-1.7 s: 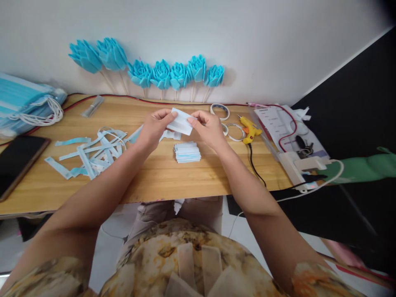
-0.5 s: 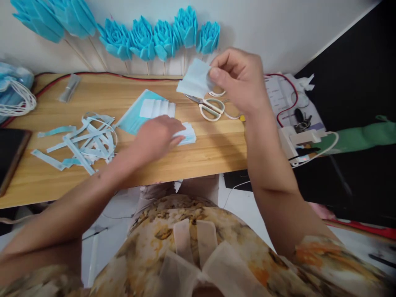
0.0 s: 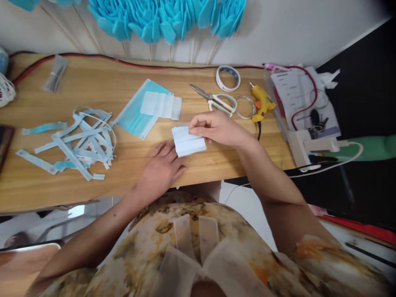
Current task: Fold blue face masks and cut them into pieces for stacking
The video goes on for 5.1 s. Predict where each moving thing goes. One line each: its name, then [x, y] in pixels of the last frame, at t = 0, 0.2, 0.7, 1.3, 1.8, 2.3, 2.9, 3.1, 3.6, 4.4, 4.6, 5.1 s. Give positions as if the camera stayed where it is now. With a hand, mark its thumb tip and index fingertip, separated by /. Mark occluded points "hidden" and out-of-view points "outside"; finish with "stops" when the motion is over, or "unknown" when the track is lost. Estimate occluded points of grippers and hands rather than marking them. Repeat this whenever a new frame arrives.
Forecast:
small white mask square: [189, 142] [188, 137] [187, 135] [190, 134] [189, 136] [188, 138] [192, 140] [189, 138] stops
blue and white pleated mask piece: [161, 106] [161, 106] [161, 106] [161, 106] [161, 106] [161, 106] [161, 106] [161, 106] [160, 105] [162, 108] [171, 106] [170, 97]
left hand: [184, 166]/[187, 156] [184, 166]/[189, 156] [192, 158]/[197, 147] [191, 160]/[196, 149] [193, 167]/[197, 158] [191, 168]/[194, 161] [191, 161]/[198, 149] [191, 163]/[195, 153] [192, 168]/[198, 152] [154, 99]/[154, 85] [165, 97]/[168, 81] [162, 80]/[163, 72]
right hand: [188, 133]/[192, 135] [186, 129]/[189, 133] [186, 129]/[190, 133] [195, 118]/[193, 123] [185, 127]/[182, 122] [184, 131]/[185, 128] [183, 130]/[185, 130] [184, 131]/[185, 130] [176, 100]/[177, 99] [202, 109]/[197, 99] [218, 100]/[215, 71] [186, 99]/[185, 108]

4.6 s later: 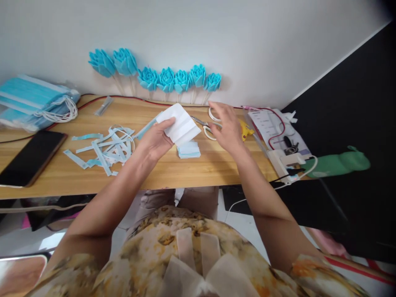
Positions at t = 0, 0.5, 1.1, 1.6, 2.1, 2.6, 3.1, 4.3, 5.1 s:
blue and white pleated mask piece: [178, 125] [178, 120] [179, 125] [182, 129] [183, 126] [182, 132] [183, 123] stops
left hand: [176, 119]/[178, 111] [174, 110]/[176, 106] [175, 115]/[176, 111] [183, 125]/[180, 113] [181, 122]/[177, 127] [182, 127]/[182, 126] [180, 121]/[177, 124] [183, 123]/[177, 110] [183, 124]/[178, 114]
right hand: [207, 121]/[204, 107] [188, 120]/[187, 126] [185, 122]/[189, 127] [187, 120]/[184, 122] [189, 118]/[188, 120] [185, 125]/[183, 127] [182, 126]/[182, 111] [188, 119]/[184, 108] [182, 126]/[183, 127]

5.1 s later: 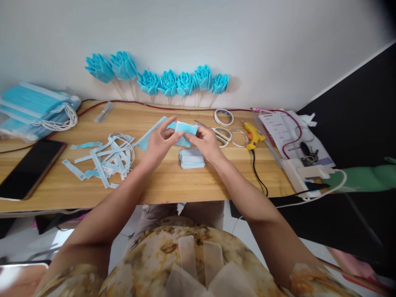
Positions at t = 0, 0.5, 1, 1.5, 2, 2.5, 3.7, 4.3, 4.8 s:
blue and white pleated mask piece: [184, 132] [180, 132] [180, 129] [183, 131] [188, 139] [191, 134] [170, 124] [152, 98] [153, 111]
white-handled scissors: [220, 134] [220, 134] [220, 134] [220, 134] [220, 134] [220, 134] [215, 135] [223, 124] [189, 131]
left hand: [185, 133]/[180, 121] [179, 128]/[175, 132] [179, 127]/[176, 131] [181, 131]/[178, 133] [189, 137]/[185, 139] [185, 136]/[182, 139] [171, 123]/[169, 123] [155, 99]/[155, 98] [155, 112]/[155, 109]
right hand: [183, 135]/[185, 135] [187, 132]/[189, 133] [185, 133]/[185, 129] [184, 135]/[189, 137] [186, 131]/[188, 134] [192, 126]/[192, 129] [207, 128]/[201, 120] [212, 126]/[214, 116] [200, 127]/[182, 140]

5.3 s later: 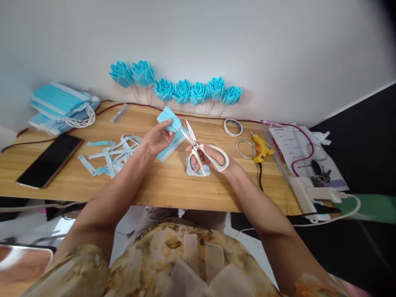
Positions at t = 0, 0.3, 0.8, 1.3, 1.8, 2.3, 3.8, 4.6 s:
blue and white pleated mask piece: [170, 120] [174, 122] [181, 124] [181, 122] [181, 122] [177, 122] [180, 127] [183, 128]
left hand: [172, 120]/[176, 119] [177, 123]/[182, 120] [181, 126]/[180, 125] [182, 125]/[181, 125] [182, 125]/[181, 123] [178, 120]/[178, 122] [186, 124]/[184, 125] [189, 126]/[187, 128]
right hand: [203, 144]/[186, 151] [203, 143]/[186, 150] [207, 139]/[190, 146] [210, 134]/[192, 145] [207, 135]/[193, 146] [205, 139]/[189, 148] [206, 141]/[186, 139] [210, 139]/[189, 136]

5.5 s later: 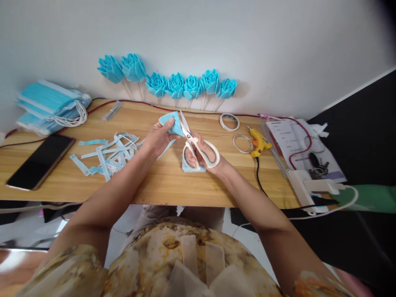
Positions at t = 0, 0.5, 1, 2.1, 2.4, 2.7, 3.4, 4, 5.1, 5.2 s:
blue and white pleated mask piece: [173, 123] [179, 128] [180, 127] [175, 126] [182, 131] [188, 139] [195, 132] [190, 144] [191, 140] [191, 136]
white-handled scissors: [192, 141] [195, 140] [197, 139] [212, 135] [215, 135] [230, 139] stops
left hand: [177, 116]/[177, 120] [184, 123]/[183, 127] [185, 123]/[184, 127] [182, 121]/[178, 125] [187, 127]/[184, 129] [195, 135]/[188, 140] [189, 127]/[182, 138] [194, 132]/[191, 144] [187, 130]/[184, 135] [185, 128]/[183, 133]

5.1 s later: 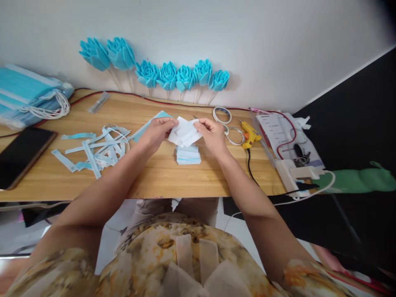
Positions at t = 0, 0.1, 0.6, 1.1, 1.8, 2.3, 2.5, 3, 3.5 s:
blue and white pleated mask piece: [185, 132] [184, 128] [184, 140] [186, 140] [190, 131] [191, 130] [190, 131] [188, 136] [191, 131]
left hand: [180, 122]/[178, 127] [178, 119]/[176, 125] [191, 130]/[185, 137] [192, 132]/[188, 135] [191, 131]/[183, 135] [189, 124]/[184, 131] [187, 125]/[183, 131] [192, 135]/[186, 137] [191, 136]/[185, 138]
right hand: [195, 122]/[195, 126] [199, 120]/[197, 122] [188, 133]/[188, 134] [189, 130]/[190, 130] [198, 120]/[198, 123] [199, 120]/[200, 122] [199, 120]/[197, 119] [194, 126]/[192, 129] [200, 120]/[198, 124]

